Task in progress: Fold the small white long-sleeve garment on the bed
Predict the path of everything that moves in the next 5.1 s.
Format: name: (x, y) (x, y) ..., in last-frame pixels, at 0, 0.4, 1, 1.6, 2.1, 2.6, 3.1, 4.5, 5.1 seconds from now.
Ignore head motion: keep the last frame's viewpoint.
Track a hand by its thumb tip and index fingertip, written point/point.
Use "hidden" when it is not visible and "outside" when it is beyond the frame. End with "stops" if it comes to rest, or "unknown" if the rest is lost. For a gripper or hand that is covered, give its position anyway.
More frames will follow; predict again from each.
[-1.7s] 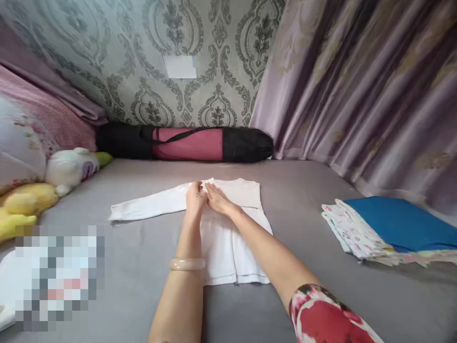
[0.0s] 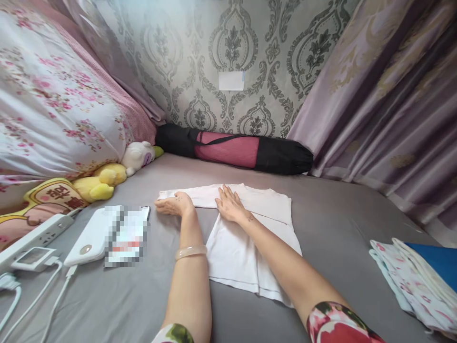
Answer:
small white long-sleeve shirt: (246, 233) (247, 233) (251, 234) (253, 236) (255, 239) stops
left hand: (176, 197)/(158, 200) (177, 180)/(177, 181) (212, 170)/(213, 172) (258, 193)/(259, 191) (263, 204)/(268, 203) (232, 202)/(236, 195) (235, 195)/(231, 191) (243, 196)/(235, 191) (244, 196)/(235, 191)
right hand: (218, 199)/(220, 190) (217, 200)/(218, 190) (239, 182)/(231, 182) (277, 192)/(263, 196) (267, 199)/(267, 196) unknown

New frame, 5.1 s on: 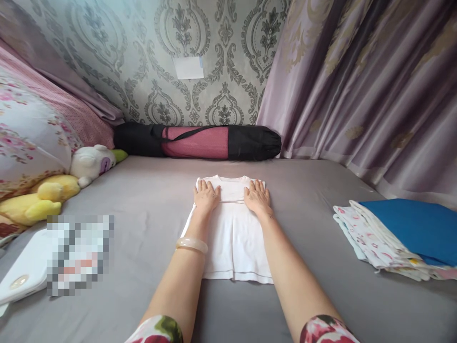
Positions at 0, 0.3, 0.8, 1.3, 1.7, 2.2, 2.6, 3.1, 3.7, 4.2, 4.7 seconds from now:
small white long-sleeve shirt: (232, 226) (232, 226) (232, 226) (232, 226) (231, 232) (230, 232) (230, 230) (230, 247) (230, 217) (231, 207) (231, 206)
left hand: (218, 187)/(210, 183) (221, 185)/(213, 179) (226, 190)/(222, 186) (217, 222)/(218, 204) (195, 273)/(200, 257) (187, 266)/(190, 271) (174, 262)/(193, 255) (146, 289)/(180, 276) (182, 206)/(183, 212) (193, 194)/(194, 190) (195, 192)/(193, 191)
right hand: (247, 188)/(252, 182) (243, 186)/(246, 178) (233, 191)/(233, 184) (237, 233)/(234, 214) (274, 291)/(262, 266) (281, 273)/(266, 270) (287, 265)/(265, 260) (318, 288)/(279, 284) (278, 209)/(271, 208) (272, 197)/(270, 193) (270, 196)/(270, 195)

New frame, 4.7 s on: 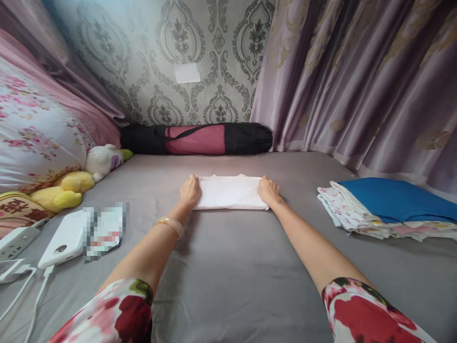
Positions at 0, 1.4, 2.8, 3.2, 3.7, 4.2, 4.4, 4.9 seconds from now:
left hand: (197, 181)/(196, 181) (189, 207)/(187, 210) (220, 188)/(215, 182) (212, 187)/(208, 182) (209, 187)/(206, 182) (210, 186)/(205, 181) (210, 187)/(205, 182) (216, 186)/(211, 179)
right hand: (263, 182)/(264, 182) (270, 206)/(268, 207) (233, 189)/(235, 181) (244, 187)/(249, 180) (250, 185)/(256, 179) (245, 186)/(252, 179) (246, 187)/(252, 180) (240, 186)/(244, 178)

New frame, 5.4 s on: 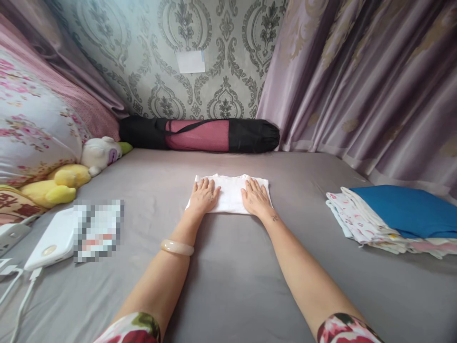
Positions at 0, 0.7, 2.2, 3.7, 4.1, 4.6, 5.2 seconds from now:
left hand: (219, 188)/(213, 181) (230, 193)/(223, 184) (198, 186)/(195, 183) (192, 184)/(191, 181) (184, 179)/(186, 177) (183, 178)/(185, 176) (191, 175)/(194, 172)
right hand: (243, 190)/(246, 181) (238, 193)/(240, 183) (217, 190)/(223, 180) (202, 187)/(207, 178) (191, 185)/(197, 176) (188, 190)/(195, 180) (196, 190)/(201, 180)

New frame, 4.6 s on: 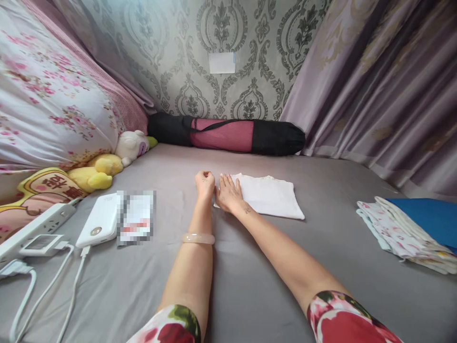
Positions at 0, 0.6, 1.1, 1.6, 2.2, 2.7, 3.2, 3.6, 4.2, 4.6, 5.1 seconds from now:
small white long-sleeve shirt: (258, 195) (258, 195) (258, 195) (258, 195) (258, 195) (258, 195) (258, 195) (258, 195) (258, 195) (260, 196) (273, 191)
left hand: (210, 175)/(211, 173) (218, 172)/(220, 170) (232, 183)/(236, 177) (240, 186)/(241, 183) (241, 187)/(241, 185) (241, 187)/(240, 186) (240, 184)/(239, 180) (242, 186)/(237, 179) (229, 180)/(233, 177) (230, 181)/(230, 177) (237, 172)/(230, 172)
right hand: (216, 187)/(221, 177) (225, 187)/(227, 178) (236, 190)/(238, 180) (249, 187)/(252, 179) (261, 192)/(260, 183) (272, 189)/(274, 180) (277, 189)/(281, 182) (278, 188)/(282, 182) (287, 186)/(280, 180) (287, 183)/(280, 181) (301, 175)/(295, 171)

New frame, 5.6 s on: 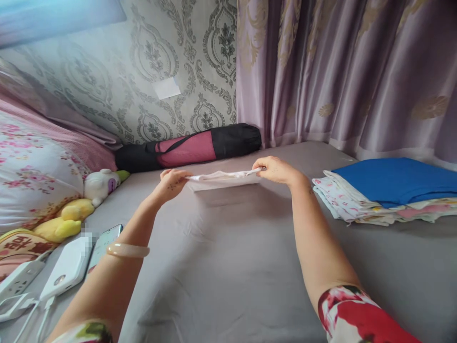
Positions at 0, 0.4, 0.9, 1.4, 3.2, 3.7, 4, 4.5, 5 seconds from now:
small white long-sleeve shirt: (224, 179) (227, 198) (227, 206) (225, 205) hidden (228, 204) stops
left hand: (188, 179)/(193, 178) (188, 209)/(200, 210) (192, 200)/(201, 197) (197, 202)/(196, 205) unknown
right hand: (259, 174)/(253, 173) (266, 197)/(257, 199) (252, 195)/(247, 195) (233, 193)/(229, 190) (217, 200)/(220, 191) (217, 201)/(220, 191) (218, 201)/(215, 191) (221, 200)/(224, 190) (236, 194)/(242, 186)

